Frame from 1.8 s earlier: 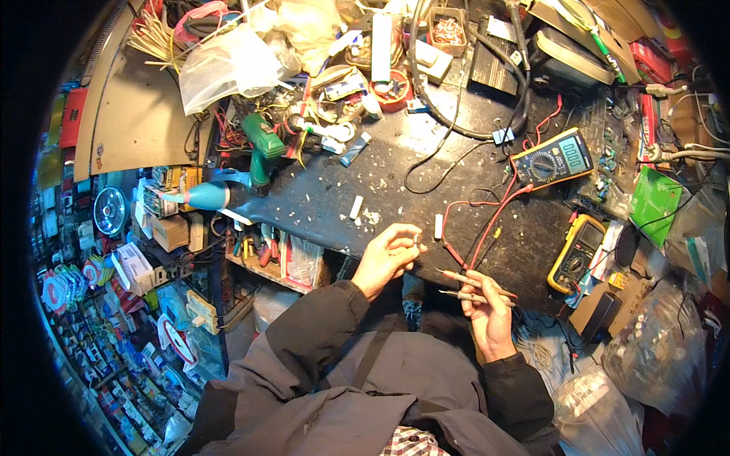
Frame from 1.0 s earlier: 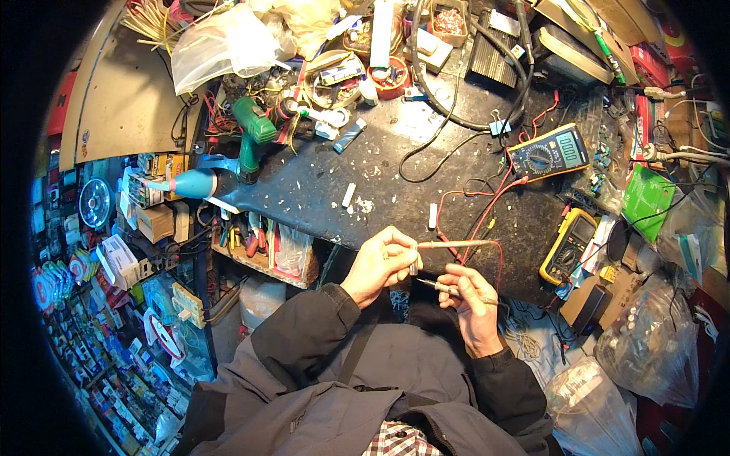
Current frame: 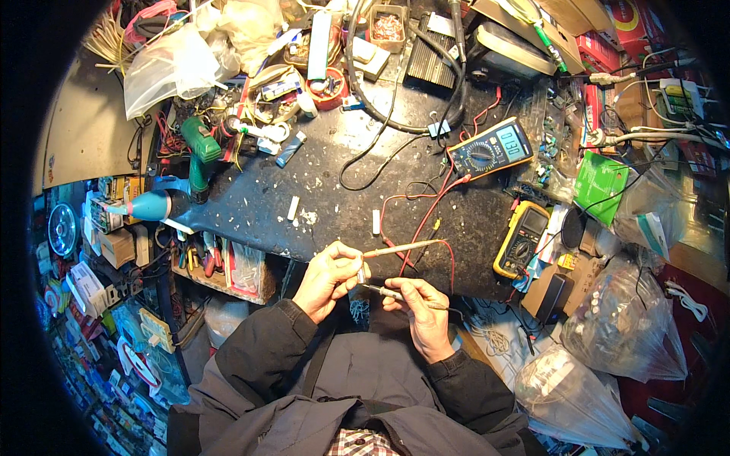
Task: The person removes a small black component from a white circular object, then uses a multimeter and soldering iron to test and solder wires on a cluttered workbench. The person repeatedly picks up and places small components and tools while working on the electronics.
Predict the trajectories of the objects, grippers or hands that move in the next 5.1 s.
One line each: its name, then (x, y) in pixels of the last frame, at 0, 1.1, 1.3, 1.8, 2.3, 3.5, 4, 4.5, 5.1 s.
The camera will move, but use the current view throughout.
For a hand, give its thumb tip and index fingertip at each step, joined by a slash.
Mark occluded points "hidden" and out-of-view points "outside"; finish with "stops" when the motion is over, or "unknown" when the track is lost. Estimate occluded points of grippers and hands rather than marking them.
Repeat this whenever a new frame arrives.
red multimeter probe: (397, 249) (421, 276) (427, 274) (420, 270) (414, 274) (402, 252) (403, 253) (402, 256) (421, 260)
black multimeter probe: (397, 295) (421, 289) (427, 287) (423, 287) (417, 290) (403, 292) (403, 293) (400, 295) (422, 272)
dark AA battery: (362, 272) hidden hidden (370, 241) stops
white AA battery: (376, 222) hidden hidden (376, 265) (373, 269) (367, 272) (367, 273) (363, 276) (358, 280)
left hand: (359, 260)/(356, 256) (382, 233)/(380, 211) (380, 229)/(379, 212) (377, 272)/(379, 261) (377, 275)/(376, 264) (364, 258)/(362, 257) (365, 258)/(362, 258) (363, 262)/(359, 261) (359, 270)/(358, 264)
right hand: (405, 284)/(391, 282) (429, 275)/(417, 269) (435, 273)/(422, 266) (433, 271)/(419, 263) (424, 274)/(410, 266) (412, 280)/(399, 277) (412, 280)/(400, 275) (409, 282)/(397, 276) (432, 254)/(414, 252)

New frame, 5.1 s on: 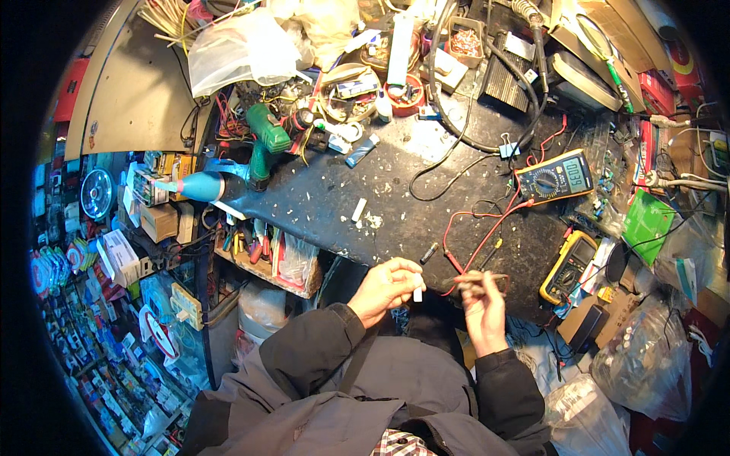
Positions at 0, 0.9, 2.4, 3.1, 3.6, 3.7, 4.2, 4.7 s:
red multimeter probe: (477, 277) (518, 243) stops
black multimeter probe: (477, 288) (491, 260) stops
dark AA battery: (429, 253) hidden (419, 304) (329, 282) (356, 282) (359, 283) (367, 289) (368, 285)
white AA battery: (417, 290) hidden hidden (358, 291) (381, 294) (386, 294) (411, 296) (410, 293)
white AA battery: (358, 210) (358, 210) (366, 215) (305, 253) (308, 249) (315, 254) (325, 265) (318, 268)
left hand: (419, 280)/(417, 273) (404, 258)/(416, 260) (375, 224)/(370, 213) (307, 250)/(317, 245) (311, 251)/(321, 225) (317, 255)/(327, 230) (321, 262)/(335, 237) (331, 275)/(339, 255)
right hand: (489, 273)/(471, 268) (414, 265)/(410, 260) (425, 284)/(431, 305) (330, 291)/(339, 279) (358, 292)/(357, 291) (358, 297)/(364, 291) (373, 298)/(384, 287) (375, 293)/(385, 278)

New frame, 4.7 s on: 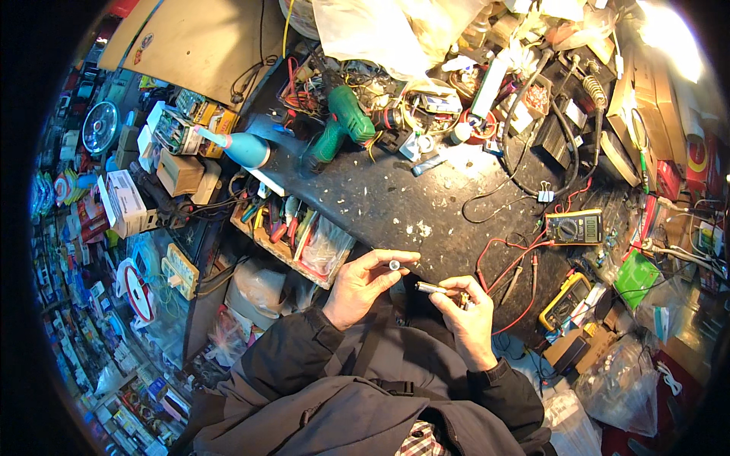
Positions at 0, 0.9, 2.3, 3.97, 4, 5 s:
dark AA battery: (430, 288) (412, 282) (432, 277) hidden hidden hidden
white AA battery: (395, 266) (356, 261) (427, 300) hidden hidden hidden
left hand: (398, 274)/(409, 257) (359, 260)/(370, 245) (421, 287)/(436, 282) (164, 123)/(164, 123) (165, 126)/(164, 126) (194, 92)/(192, 99)
right hand: (433, 296)/(443, 284) (411, 292)/(409, 279) (434, 281)/(435, 269) (429, 260)/(434, 251) (426, 261)/(431, 251) (442, 263)/(446, 255)

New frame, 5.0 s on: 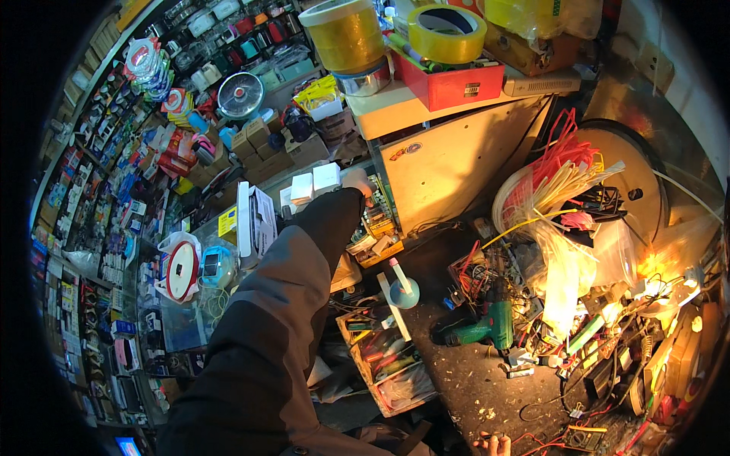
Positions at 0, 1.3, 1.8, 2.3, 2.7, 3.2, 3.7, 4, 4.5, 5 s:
green and gold AA battery: hidden hidden hidden hidden hidden hidden (372, 246) (470, 420) outside hidden
left hand: (372, 187)/(365, 189) (370, 214)/(367, 215) (368, 208)/(368, 206) (373, 193)/(368, 185) (371, 213)/(368, 211) (373, 214)/(372, 200) (376, 248)/(378, 246) (466, 423)/(476, 407) outside outside
right hand: (492, 439)/(496, 434) (490, 435)/(491, 432) (491, 433)/(489, 432) (492, 434)/(490, 432) (492, 435)/(490, 433) (489, 436)/(488, 435) (486, 434)/(486, 431) (462, 434)/(469, 427) outside outside

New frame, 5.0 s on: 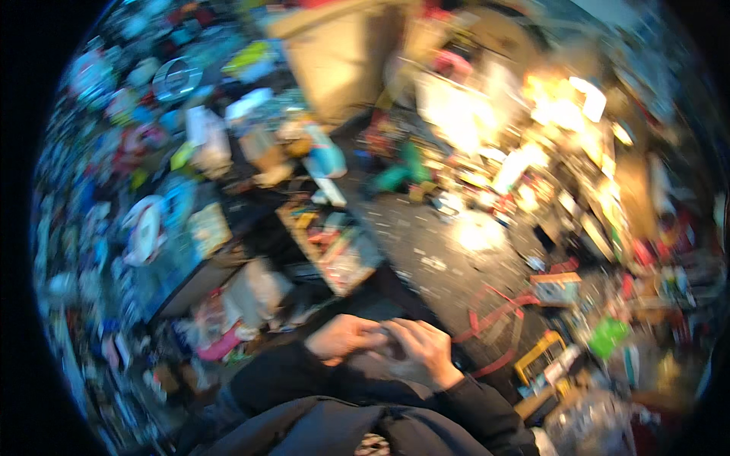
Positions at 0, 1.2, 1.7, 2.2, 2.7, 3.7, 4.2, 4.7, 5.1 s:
green and gold AA battery: hidden (197, 346) (163, 369) (135, 385) (116, 341) hidden hidden hidden hidden
round red-rimmed wall clock: (145, 231) (145, 231) (145, 231) (145, 231) (145, 231) (145, 231) (159, 235) (104, 242) (79, 242)
left hand: (383, 338)/(394, 337) (198, 348)/(208, 345) (165, 369)/(169, 366) (136, 384)/(139, 383) (117, 342)/(120, 343) (146, 216)/(148, 212) (163, 217)/(166, 216) (92, 213)/(97, 212) (89, 211)/(85, 225)
right hand: (378, 351)/(390, 326) (198, 357)/(186, 342) (165, 378)/(156, 367) (135, 391)/(129, 380) (113, 342)/(114, 334) (152, 265)/(155, 265) (158, 266)/(162, 271) (105, 280)/(110, 278) (90, 275)/(91, 273)

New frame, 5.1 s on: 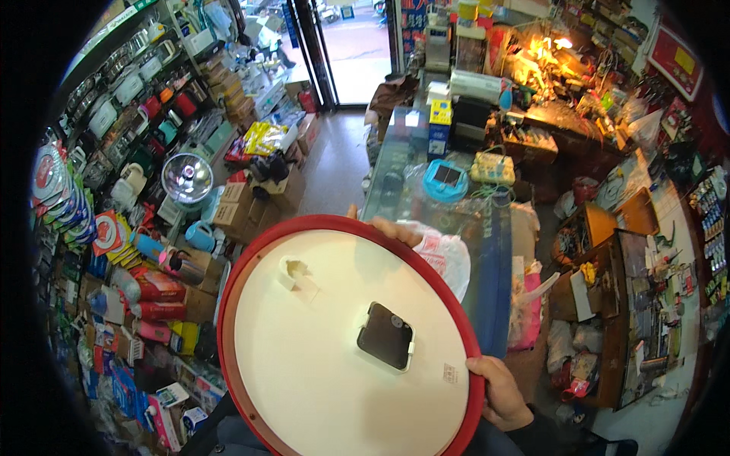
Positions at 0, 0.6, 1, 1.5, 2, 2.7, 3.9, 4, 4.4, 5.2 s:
green and gold AA battery: hidden hidden hidden hidden hidden (483, 363) (478, 353) (478, 352) (472, 350) hidden
round red-rimmed wall clock: (348, 348) (354, 363) (370, 355) (409, 353) (408, 346) hidden (422, 341) (423, 341) (421, 342) (437, 346)
right hand: (472, 355)/(452, 368) (429, 372)/(408, 363) (439, 369)/(418, 363) (461, 376)/(452, 371) (462, 371)/(449, 366) (454, 361)/(456, 359) (453, 350)/(454, 351) (452, 348)/(454, 349) (447, 353)/(452, 352) (471, 367)/(457, 364)

